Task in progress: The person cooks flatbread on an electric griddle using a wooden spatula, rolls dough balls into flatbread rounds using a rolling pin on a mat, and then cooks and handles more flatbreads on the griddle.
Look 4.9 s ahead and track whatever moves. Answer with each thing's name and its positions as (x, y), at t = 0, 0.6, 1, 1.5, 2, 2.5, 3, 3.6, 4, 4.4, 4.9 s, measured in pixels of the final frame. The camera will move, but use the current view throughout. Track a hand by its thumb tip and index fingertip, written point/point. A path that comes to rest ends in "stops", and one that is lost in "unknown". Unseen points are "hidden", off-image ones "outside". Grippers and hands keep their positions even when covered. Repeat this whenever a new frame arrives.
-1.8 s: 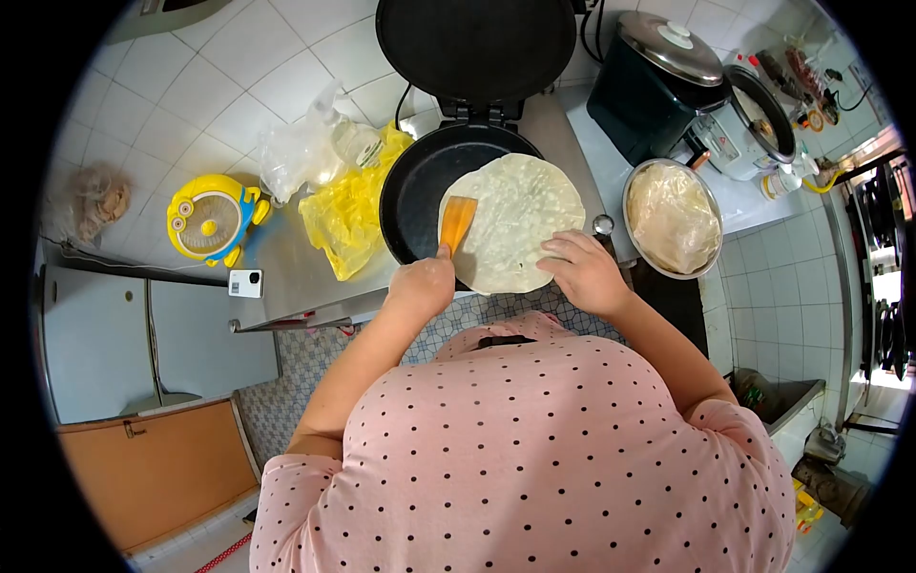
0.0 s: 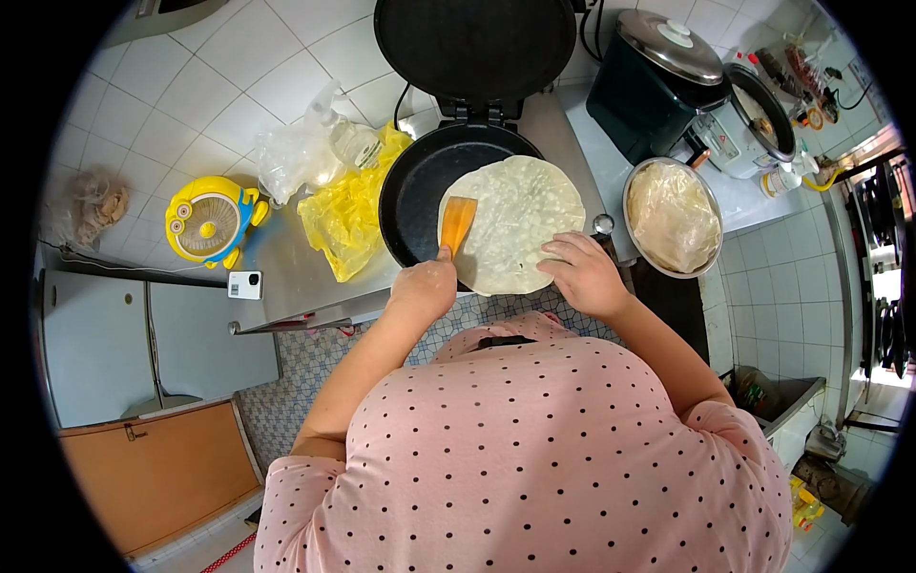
wooden spatula: hidden (455, 226) (455, 226) (455, 226) (454, 226) (455, 226) (455, 226) (451, 229) (432, 236) (450, 223) (447, 229)
right hand: (555, 274)/(545, 265) (554, 273)/(545, 265) (556, 273)/(542, 256) (562, 273)/(541, 250) (561, 272)/(540, 249) (561, 273)/(541, 250) (561, 274)/(541, 251) (570, 254)/(563, 243) (542, 281)/(531, 274) (559, 273)/(547, 272) (561, 271)/(545, 262)

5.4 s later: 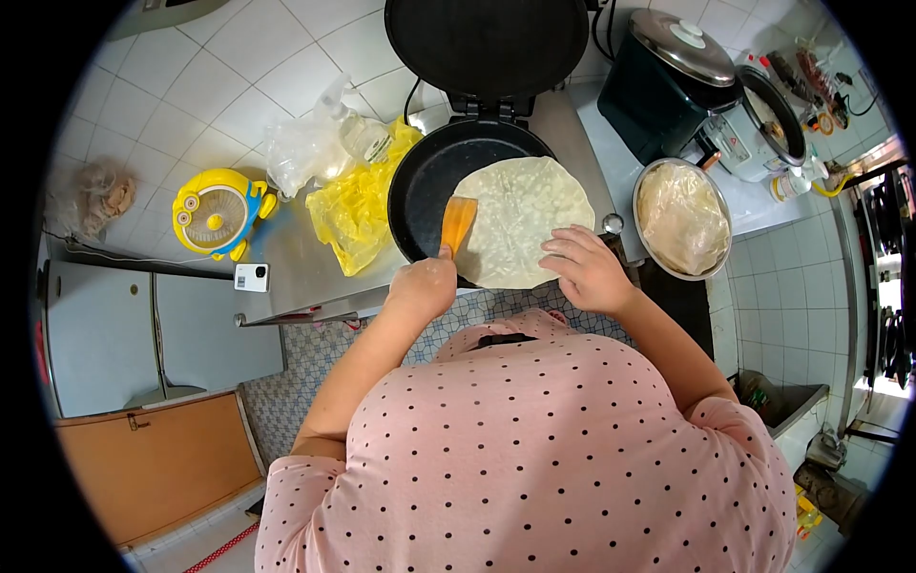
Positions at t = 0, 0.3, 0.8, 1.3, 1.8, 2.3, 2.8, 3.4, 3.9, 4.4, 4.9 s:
large cooked flatbread: (522, 222) (522, 223) (521, 223) (522, 224) (521, 224) (499, 212) (484, 205) stops

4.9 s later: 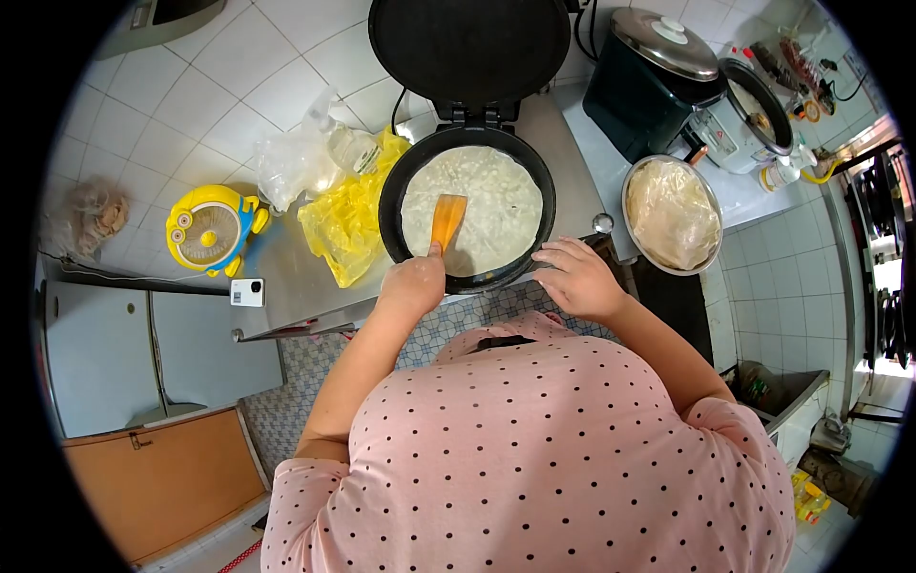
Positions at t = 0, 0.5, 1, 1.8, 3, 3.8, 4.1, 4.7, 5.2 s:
wooden spatula: (447, 223) (447, 225) (393, 237) (421, 262) (412, 268) (426, 254) (448, 234) stops
left hand: (430, 268)/(428, 252) (431, 270)/(428, 253) (391, 294)/(384, 265) (411, 320)/(406, 292) (404, 320)/(398, 296) (412, 299)/(412, 274) (436, 287)/(433, 259) (440, 293)/(438, 278) (437, 291)/(437, 275)
right hand: (546, 284)/(539, 277) (541, 278)/(534, 269) (518, 237)/(510, 222) (519, 253)/(509, 239) (531, 238)/(527, 222) (532, 267)/(520, 248) (476, 286)/(452, 250) (461, 300)/(447, 256) unknown

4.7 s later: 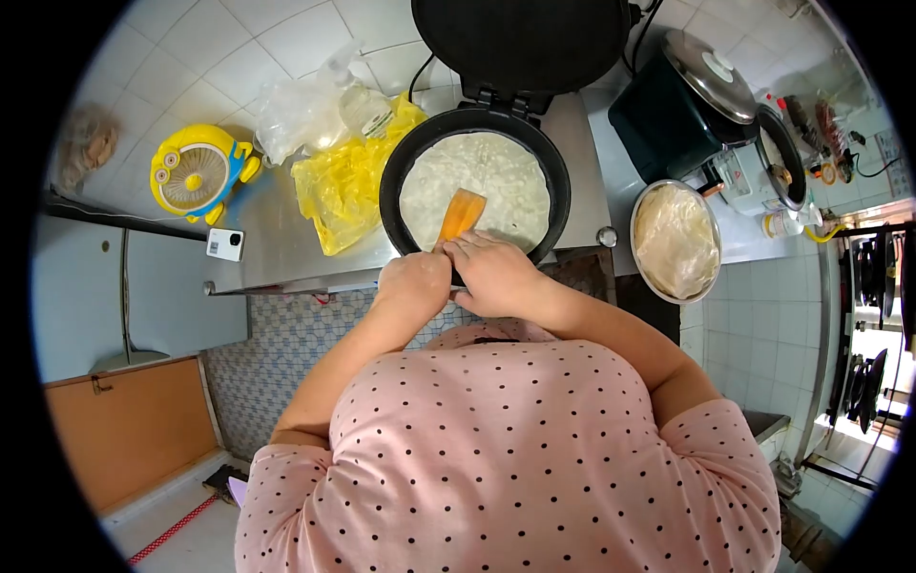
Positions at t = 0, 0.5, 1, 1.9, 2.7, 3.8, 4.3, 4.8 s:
wooden spatula: (459, 219) (459, 218) (460, 219) (413, 235) (419, 240) (417, 238) (424, 229) (430, 237)
large cooked flatbread: (474, 195) (474, 195) (474, 195) (475, 203) (482, 204) (483, 208) (478, 214) (483, 216)
left hand: (436, 282)/(436, 265) (434, 279)/(436, 262) (434, 278)/(435, 263) (383, 293)/(392, 267) (404, 298)/(406, 269) (406, 291)/(403, 276) (412, 291)/(408, 253) (402, 289)/(410, 259)

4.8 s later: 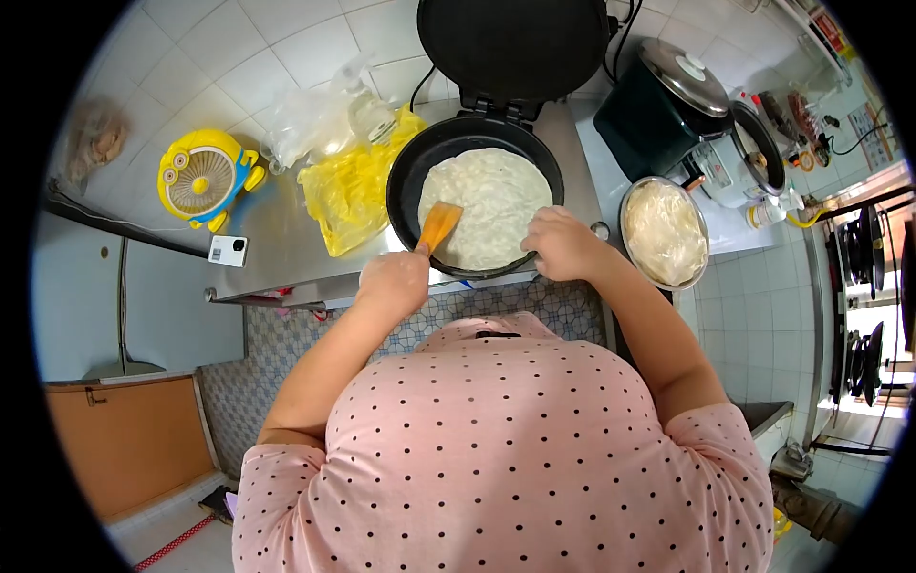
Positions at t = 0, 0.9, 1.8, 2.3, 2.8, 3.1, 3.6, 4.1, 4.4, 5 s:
wooden spatula: (437, 228) (448, 216) (447, 128) (426, 182) (404, 251) (391, 248) (391, 250) (384, 257) stops
large cooked flatbread: (485, 208) (514, 212) (513, 235) stops
black griddle lid: (512, 37) (512, 37) (505, 30) (481, 110) (467, 170) (465, 184) (467, 184) (472, 184) (497, 202) (497, 202)
left hand: (411, 276)/(417, 251) (420, 274)/(429, 234) (433, 198)/(420, 164) (418, 246)/(405, 207) (395, 284)/(389, 256) (384, 258)/(384, 245) (376, 250)/(379, 242) (368, 236)/(368, 219) (413, 242)/(431, 221) (428, 499)/(447, 512)
right hand: (543, 262)/(531, 249) (553, 260)/(545, 241) outside/(585, 12) (495, 85)/(485, 84) (459, 169)/(480, 157) (454, 210)/(473, 200) (462, 212)/(464, 196) (478, 219)/(478, 191) (514, 258)/(538, 224) (437, 528)/(466, 549)

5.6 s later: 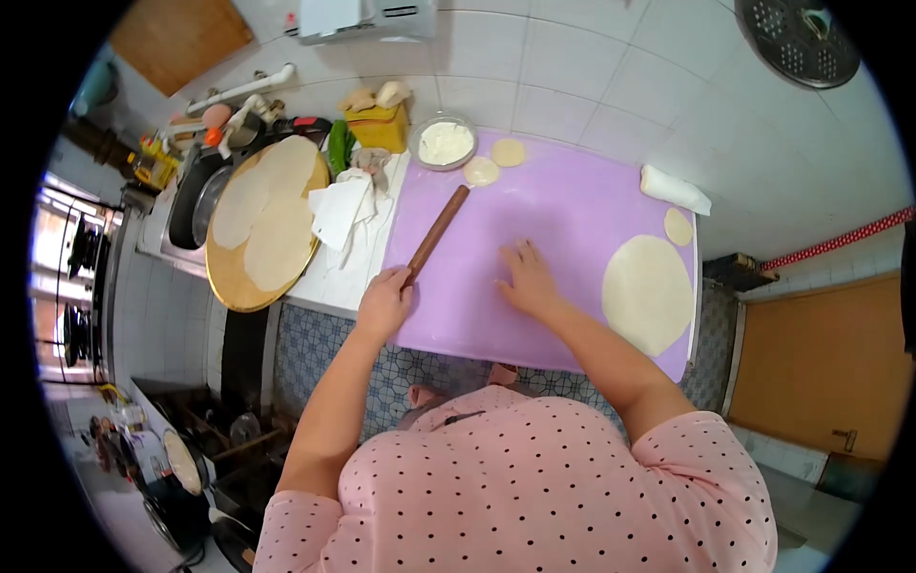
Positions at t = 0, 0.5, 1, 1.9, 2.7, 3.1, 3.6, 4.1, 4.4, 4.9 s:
wooden rolling pin: (434, 238) (397, 217) (396, 215) (471, 255) (481, 235) (462, 260) (395, 228) (396, 230) (395, 227) (386, 223)
small dough round: (481, 172) (481, 172) (481, 172) (481, 172) (481, 172) (481, 172) (479, 270) (490, 246) (482, 255) (463, 256)
left hand: (407, 289)/(406, 269) (408, 271)/(398, 252) (408, 269)/(395, 248) (441, 283)/(445, 259) (465, 222)/(451, 186) (431, 289)/(429, 268) (387, 275)/(381, 265) stops
right hand: (499, 283)/(504, 248) (496, 206)/(512, 170) (442, 249)/(437, 219) (503, 279)/(515, 235) (501, 228)/(519, 193) (502, 260)/(499, 236) (483, 263)/(487, 253) (469, 291)/(456, 258) (444, 294)/(449, 253) (441, 156)/(433, 148)

